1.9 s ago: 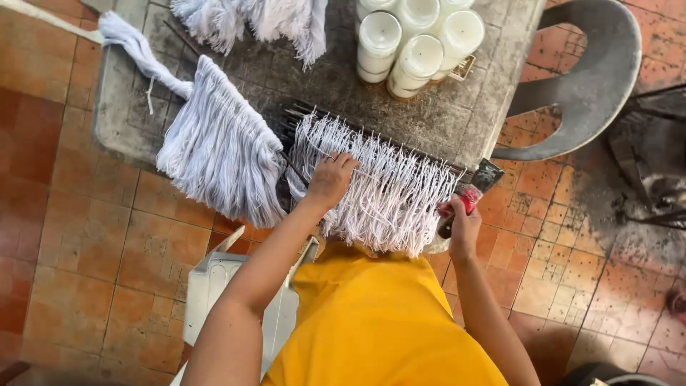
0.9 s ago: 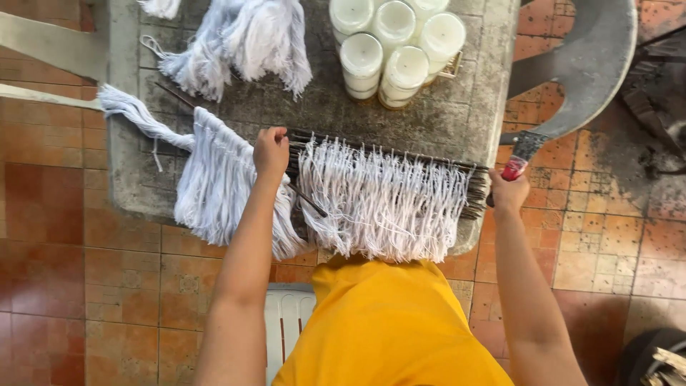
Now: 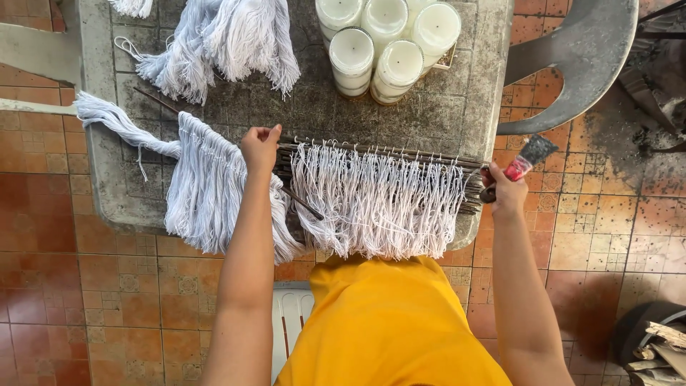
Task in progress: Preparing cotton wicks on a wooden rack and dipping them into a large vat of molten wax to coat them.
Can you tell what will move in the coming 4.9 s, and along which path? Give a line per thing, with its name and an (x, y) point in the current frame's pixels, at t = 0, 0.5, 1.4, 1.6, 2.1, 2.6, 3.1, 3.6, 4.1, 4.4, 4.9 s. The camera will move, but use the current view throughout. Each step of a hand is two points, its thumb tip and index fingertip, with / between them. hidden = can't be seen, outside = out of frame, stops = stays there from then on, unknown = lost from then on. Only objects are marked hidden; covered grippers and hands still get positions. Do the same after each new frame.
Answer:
red-handled metal scraper: (519, 167) (510, 165) (517, 183) (513, 196) (513, 207) (513, 203) (501, 164) (502, 166) (503, 165) (502, 164) (517, 177)
bundle of wooden sticks with cotton wicks: (383, 152) (382, 158) (381, 169) (380, 180) (381, 189) (378, 191) (383, 163) stops
left hand: (277, 128)/(273, 133) (280, 138)/(277, 135) (276, 152)/(272, 155) (274, 161)/(269, 164) (272, 170)/(271, 168) (262, 169)/(261, 167) (280, 147)/(273, 145) (285, 142)/(278, 140) (289, 141)/(288, 142) (290, 140)/(290, 143) (278, 138)/(278, 143)
right hand: (491, 166)/(500, 175) (484, 167)/(494, 168) (492, 181)/(497, 185) (490, 190)/(496, 195) (494, 201)/(497, 205) (494, 200)/(498, 200) (484, 167)/(492, 170) (484, 170)/(489, 168) (484, 171)/(489, 166) (484, 170)/(490, 166) (495, 177)/(499, 178)

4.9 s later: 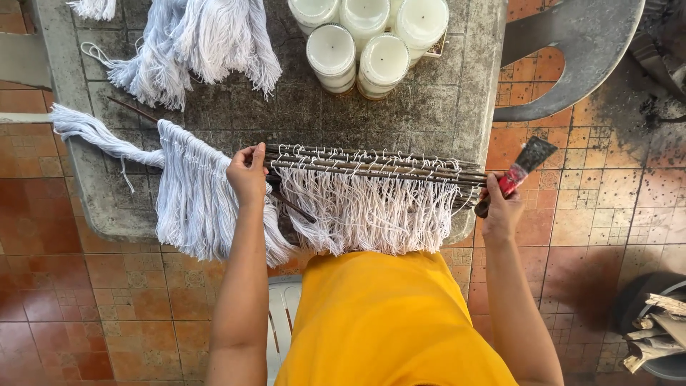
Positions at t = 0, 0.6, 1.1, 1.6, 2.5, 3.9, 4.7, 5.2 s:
red-handled metal scraper: (512, 177) (546, 236) outside outside outside outside outside outside
bundle of wooden sticks with cotton wicks: (375, 168) (395, 216) (601, 295) outside outside outside outside outside
left hand: (261, 147)/(261, 151) (278, 208)/(287, 204) (535, 292)/(521, 284) outside outside unknown
right hand: (490, 177)/(494, 177) (526, 232)/(526, 233) outside outside outside outside outside outside

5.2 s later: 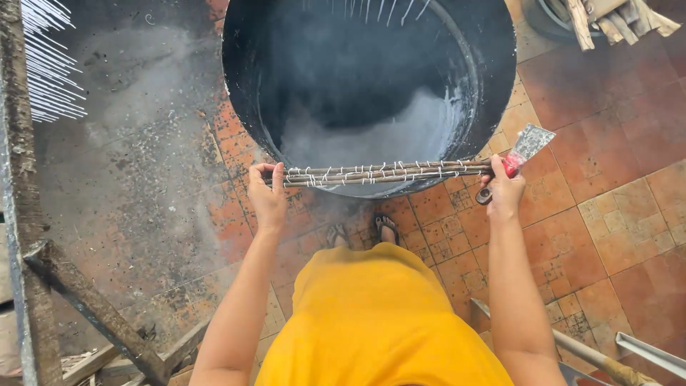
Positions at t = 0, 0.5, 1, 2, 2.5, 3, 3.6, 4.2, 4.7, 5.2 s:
red-handled metal scraper: (512, 163) (518, 174) (501, 193) (502, 283) outside outside outside (499, 344) (404, 221) (387, 214)
single wooden stick with cotton wicks: hidden hidden hidden hidden hidden hidden hidden hidden (383, 175) (386, 155)
left hand: (277, 164)/(273, 171) (276, 165)/(273, 172) (274, 166)/(272, 172) (294, 302)/(294, 304) (305, 307)/(332, 300) (230, 378)/(266, 374) (314, 385)/(334, 380) (389, 257)/(391, 246) (359, 174)/(359, 168) (360, 162)/(359, 158)
right hand: (493, 156)/(494, 162) (510, 161)/(505, 167) (480, 176)/(484, 188) (484, 272)/(489, 280) outside outside outside (490, 346)/(476, 347) (387, 230)/(385, 194) (376, 219)/(374, 179)

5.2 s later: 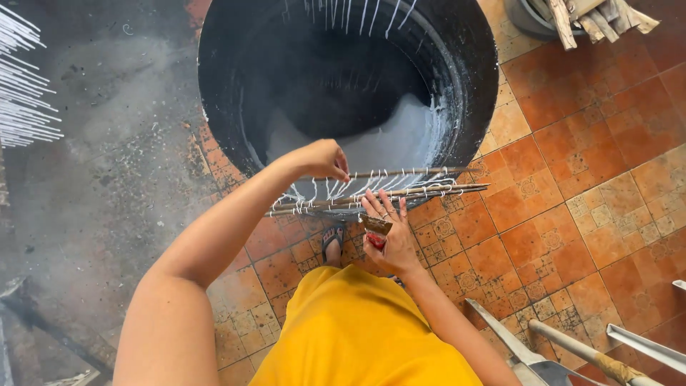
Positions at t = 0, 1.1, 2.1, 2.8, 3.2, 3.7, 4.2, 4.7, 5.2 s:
red-handled metal scraper: (376, 235) (393, 199) (437, 181) (445, 190) (451, 195) (498, 17) (395, 0) (416, 25) (416, 34)
bundle of wooden sticks with cotton wicks: (375, 198) (385, 177) (398, 158) (409, 160) (412, 158) (395, 206) stops
single wooden stick with cotton wicks: (373, 174) (331, 95) (344, 88) (342, 96) (346, 94) (343, 0) (352, 33) (367, 58) (365, 67)
left hand: (347, 182)/(346, 177) (327, 98)/(322, 102) (335, 90)/(332, 92) (332, 100)/(329, 102) (336, 98)/(331, 100) (330, 6)/outside (338, 41)/(339, 31) (352, 65)/(353, 54) (387, 64)/(378, 52)
right hand: (365, 240)/(361, 200) (380, 188)/(373, 169) (418, 169)/(413, 146) (429, 178)/(424, 158) (432, 184)/(432, 158) (476, 28)/(480, 19) (394, 27)/(397, 12) (422, 49)/(419, 34) (421, 63)/(418, 48)

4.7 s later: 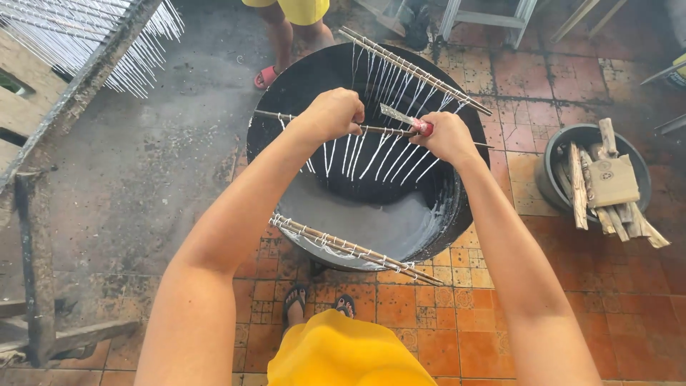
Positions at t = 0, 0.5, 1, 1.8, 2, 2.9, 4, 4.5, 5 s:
red-handled metal scraper: (416, 124) (412, 130) (421, 132) (427, 130) (450, 119) (392, 172) (385, 201) (396, 148) (379, 184)
single wooden stick with cotton wicks: (371, 129) (367, 134) (372, 135) (371, 136) (374, 131) (378, 121) (372, 99) (376, 105) (385, 99)
left hand: (357, 127)/(361, 120) (383, 139)/(380, 128) (319, 119)/(318, 115) (289, 126)/(292, 126) (287, 125)/(292, 128) (281, 120)/(287, 124) (268, 107)/(274, 111) (274, 111)/(280, 114) (274, 105)/(282, 109)
right hand: (414, 143)/(416, 132) (408, 150)/(411, 140) (417, 152)/(420, 141) (420, 151)/(425, 138) (426, 128)/(437, 113) (392, 179)/(397, 177) (388, 207)/(396, 206) (394, 154)/(401, 153) (379, 189)/(386, 190)

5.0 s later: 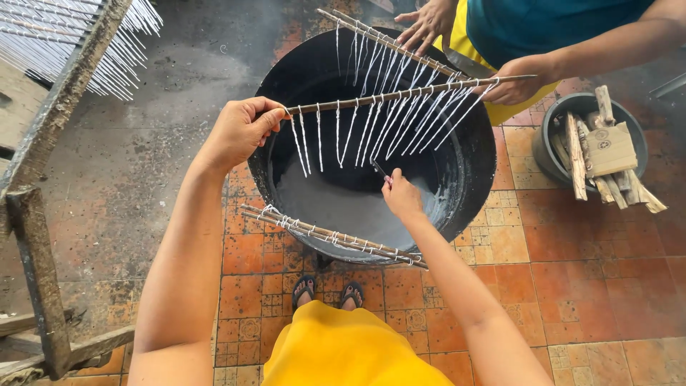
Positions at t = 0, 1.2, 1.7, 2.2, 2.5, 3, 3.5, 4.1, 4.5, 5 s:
red-handled metal scraper: (386, 177) (395, 197) (361, 160) (365, 194) (391, 159) (402, 128) (396, 138) (347, 161) (395, 158) (467, 137)
single wooden stick with cotton wicks: (397, 95) (399, 96) (397, 97) (402, 91) (399, 99) (402, 119) (399, 125) (406, 129) (408, 129) (415, 129)
left hand: (280, 111)/(288, 114) (284, 114)/(290, 117) (286, 120)/(292, 122) (288, 120)/(296, 121) (292, 123)/(297, 125) (295, 139)/(303, 142) (296, 146)/(304, 148) (303, 147)/(309, 150) stops
right hand: (386, 182)/(393, 182) (396, 204)/(406, 211) (364, 169)/(367, 173) (368, 198)/(377, 206) (374, 169)/(384, 175) (397, 138)/(389, 123) (388, 151)/(378, 134) (344, 183)/(337, 170) (375, 175)/(380, 172) (444, 150)/(447, 116)

